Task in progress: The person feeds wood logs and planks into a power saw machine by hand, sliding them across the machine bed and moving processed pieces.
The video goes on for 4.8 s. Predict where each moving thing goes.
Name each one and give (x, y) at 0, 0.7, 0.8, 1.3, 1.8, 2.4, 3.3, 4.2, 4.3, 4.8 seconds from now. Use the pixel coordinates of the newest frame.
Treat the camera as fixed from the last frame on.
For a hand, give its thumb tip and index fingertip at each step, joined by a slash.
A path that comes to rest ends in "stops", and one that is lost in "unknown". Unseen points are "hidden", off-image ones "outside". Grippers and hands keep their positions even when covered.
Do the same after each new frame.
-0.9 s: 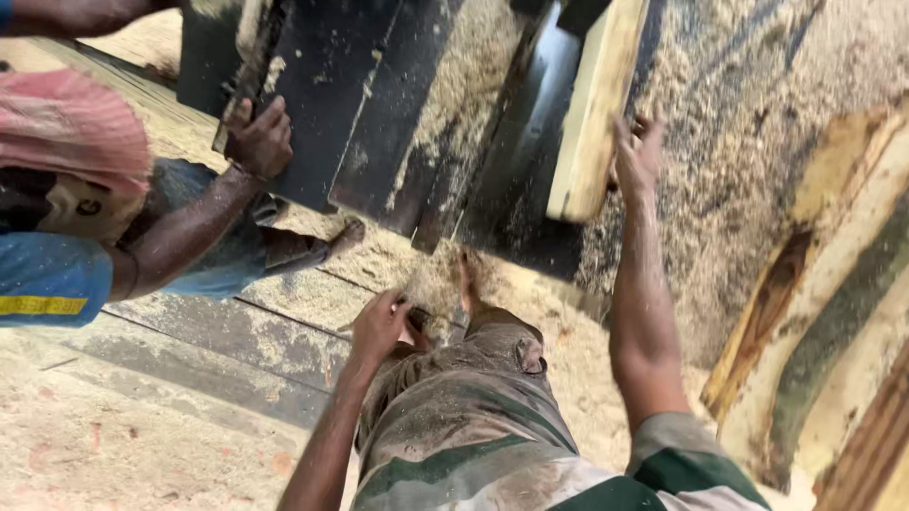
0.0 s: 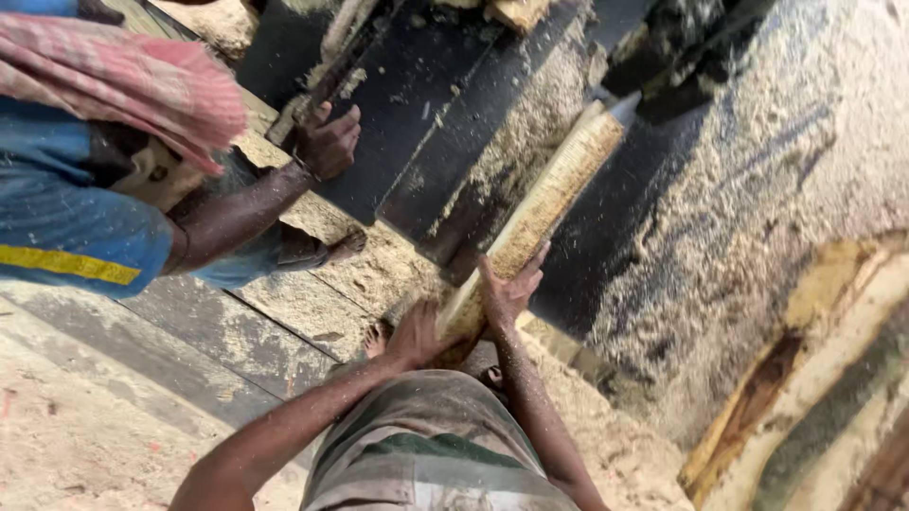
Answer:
pale wooden plank: (533, 220) (546, 218) (532, 220) (551, 213) (570, 170) (612, 120) (616, 267) (500, 253) (513, 230) (544, 201)
left hand: (474, 336)/(451, 294) (519, 332)/(494, 251) (493, 337)/(478, 271) (457, 325)/(476, 294) (503, 245)/(523, 207) (529, 237)/(533, 213) (453, 385)/(447, 364) (439, 379)/(440, 347) (461, 368)/(441, 318) (505, 318)/(491, 263)
right hand: (483, 257)/(551, 247) (524, 227)/(569, 217) (518, 265)/(543, 247) (528, 299)/(532, 278) (572, 214)/(573, 202) (660, 89)/(656, 93) (618, 283)/(651, 271) (463, 292)/(472, 284) (470, 276)/(466, 270) (497, 248)/(551, 237)

